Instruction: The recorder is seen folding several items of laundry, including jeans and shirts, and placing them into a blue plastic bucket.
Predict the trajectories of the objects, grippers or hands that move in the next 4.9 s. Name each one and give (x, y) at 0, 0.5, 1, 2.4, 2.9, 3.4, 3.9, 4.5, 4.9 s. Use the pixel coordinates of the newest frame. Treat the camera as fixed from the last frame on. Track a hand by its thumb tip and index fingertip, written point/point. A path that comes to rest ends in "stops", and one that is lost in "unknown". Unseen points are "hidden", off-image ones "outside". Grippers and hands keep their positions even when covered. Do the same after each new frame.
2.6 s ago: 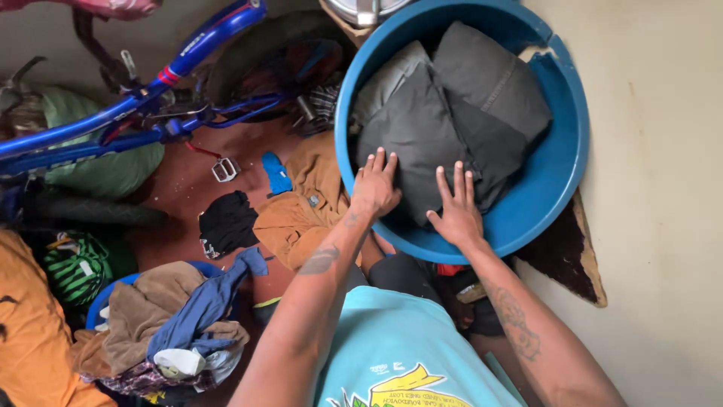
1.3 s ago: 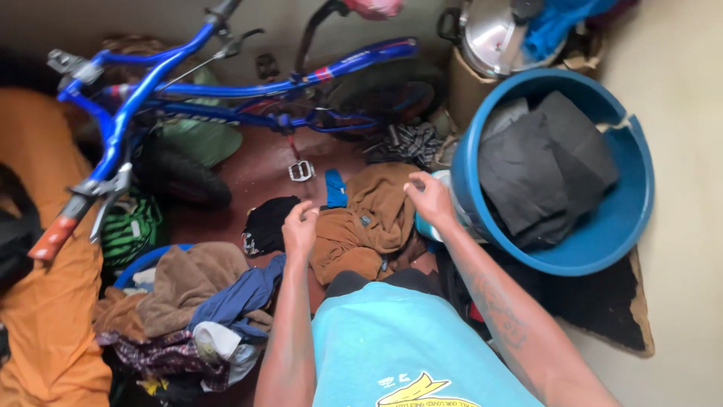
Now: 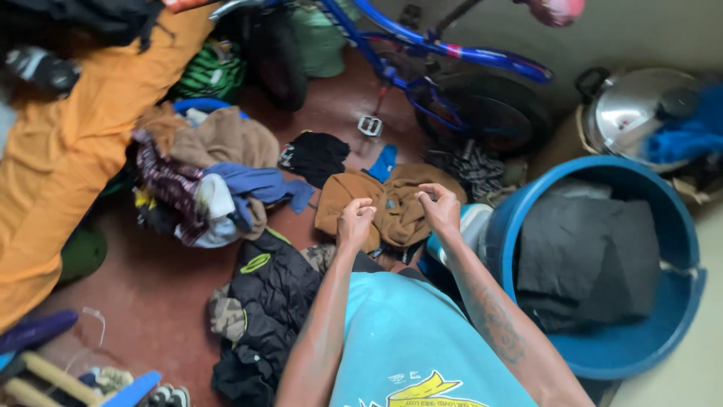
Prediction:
left hand: (372, 208)/(369, 199) (336, 244)/(332, 235) (308, 191)/(308, 183) (262, 173)/(269, 176) (314, 210)/(317, 215) (331, 207)/(333, 208) (305, 187)/(306, 189) (314, 186)/(314, 185) (318, 185)/(319, 186)
right hand: (420, 192)/(421, 186) (377, 219)/(375, 213) (380, 170)/(382, 165) (360, 217)/(364, 216) (401, 240)/(402, 236) (403, 237)/(406, 236) (387, 216)/(391, 214) (386, 174)/(390, 173) (374, 174)/(377, 174)

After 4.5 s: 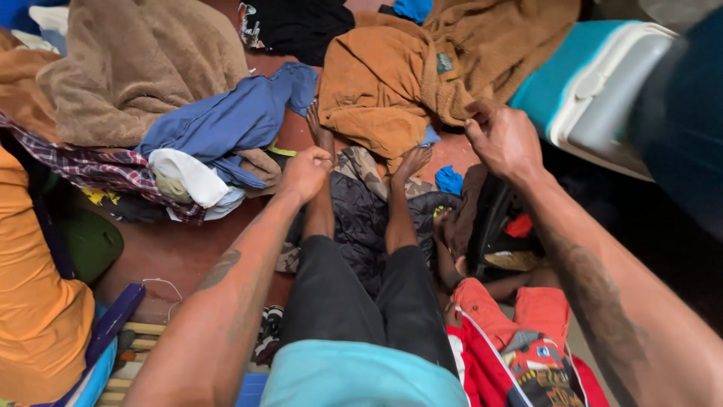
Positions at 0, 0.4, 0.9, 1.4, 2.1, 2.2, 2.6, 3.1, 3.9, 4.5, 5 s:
black printed T-shirt: (296, 25) (296, 25) (296, 25) (296, 25) (296, 25) (296, 25) (296, 25) (296, 25) (315, 43) outside outside
left hand: (328, 165)/(326, 159) (331, 146)/(330, 141) (322, 105)/(323, 103) (311, 83)/(313, 80) (325, 76)/(322, 72) (328, 78)/(326, 68) (328, 96)/(335, 92) (332, 96)/(334, 89) (340, 97)/(325, 91) outside outside
right hand: (469, 124)/(471, 110) (429, 108)/(431, 99) (379, 65)/(387, 62) (341, 35)/(363, 46) (333, 33)/(355, 51) (334, 38)/(356, 53) (348, 67)/(350, 65) (364, 80)/(366, 78) (372, 102)/(376, 96) (401, 82)/(402, 70) outside

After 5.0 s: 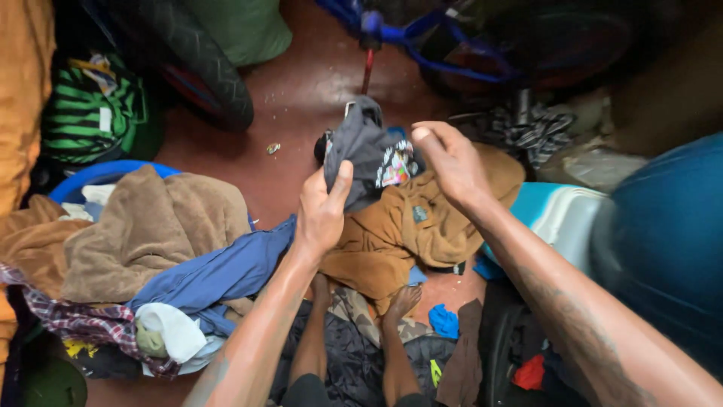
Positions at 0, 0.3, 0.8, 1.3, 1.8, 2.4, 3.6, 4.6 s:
black printed T-shirt: (366, 153) (422, 189) (667, 333) hidden hidden hidden hidden hidden
left hand: (347, 165)/(356, 156) (393, 200)/(404, 191) (475, 286)/(481, 256) outside (517, 354)/(516, 360) (632, 283)/(572, 251) unknown
right hand: (423, 137)/(423, 126) (448, 188)/(442, 196) (722, 220)/(685, 244) unknown

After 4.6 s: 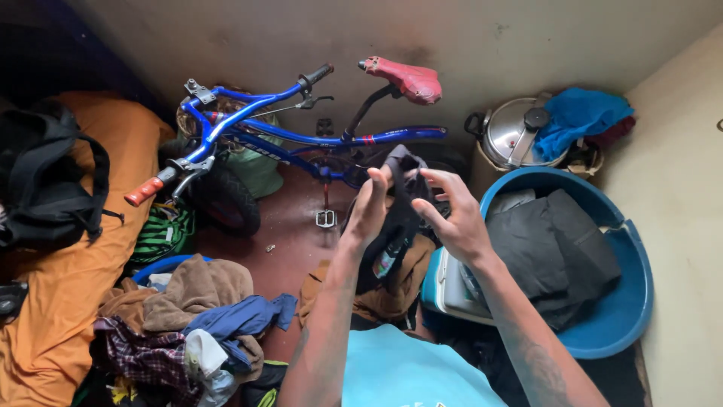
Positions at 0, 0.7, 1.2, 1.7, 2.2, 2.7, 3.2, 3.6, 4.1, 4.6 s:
black printed T-shirt: (395, 220) (397, 214) (394, 214) (366, 229) (367, 197) (376, 173) (387, 168) (377, 182) (381, 182) (354, 173)
left hand: (365, 173)/(410, 169) (375, 196)/(381, 198) (380, 185)/(394, 191) (392, 149)/(390, 159) (365, 164)/(378, 122) (314, 152)/(320, 95) (311, 132)/(307, 92) (306, 128)/(322, 114) (338, 138)/(383, 140) (322, 123)/(377, 122)
right hand: (419, 202)/(425, 176) (448, 144)/(438, 148) (477, 154)/(470, 158) (422, 190)/(416, 178) (405, 219)/(402, 194) (461, 139)/(455, 152) (466, 105)/(460, 121) (453, 110)/(450, 130) (440, 119)/(436, 140) (419, 192)/(411, 196)

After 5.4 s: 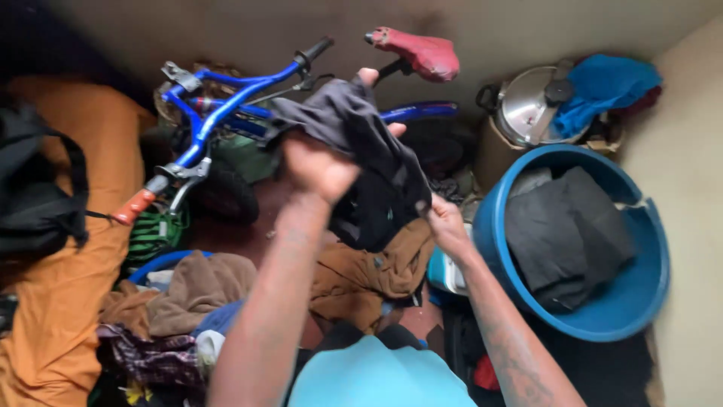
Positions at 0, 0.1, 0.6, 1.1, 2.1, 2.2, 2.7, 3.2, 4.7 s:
black printed T-shirt: (367, 164) (362, 158) (391, 147) (372, 142) (322, 209) (329, 206) (349, 190) (334, 168) (296, 362)
left hand: (292, 93)/(353, 72) (276, 91)/(328, 70) (275, 61)/(323, 69) (276, 23)/(321, 26) (344, 132)/(357, 125) (345, 136)/(354, 130) (336, 153)/(344, 150) (327, 114)/(330, 108) outside/(244, 398)
right hand: (418, 204)/(409, 195) (440, 195)/(431, 184) (537, 101)/(487, 93) (455, 116)/(428, 107) (338, 150)/(336, 78) (342, 155)/(337, 113) (382, 108)/(371, 110) (390, 166)/(372, 140) (322, 229)/(309, 223)

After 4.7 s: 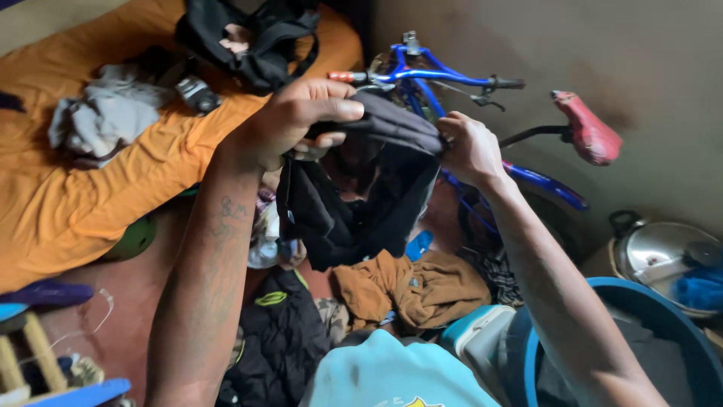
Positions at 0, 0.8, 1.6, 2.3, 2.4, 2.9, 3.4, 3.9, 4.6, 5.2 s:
black printed T-shirt: (361, 181) (231, 173) (173, 255) (254, 275) (254, 275) (193, 281) (180, 323) (162, 326) (154, 315) (89, 358)
left hand: (355, 111)/(361, 125) (98, 42)/(161, 63) (36, 160)/(65, 158) (193, 218)/(215, 223) (186, 215)/(209, 230) (127, 240)/(140, 263) (79, 265)/(98, 281) (9, 268)/(39, 272) outside/(13, 273) (19, 314)/(56, 295)
right hand: (439, 148)/(437, 136) (304, 246)/(282, 239) (278, 293)/(301, 282) (197, 183)/(208, 215) (199, 185)/(210, 221) (186, 250)/(203, 272) (138, 316)/(188, 313) (118, 316)/(175, 311) (122, 317)/(177, 322) (71, 347)/(59, 347)

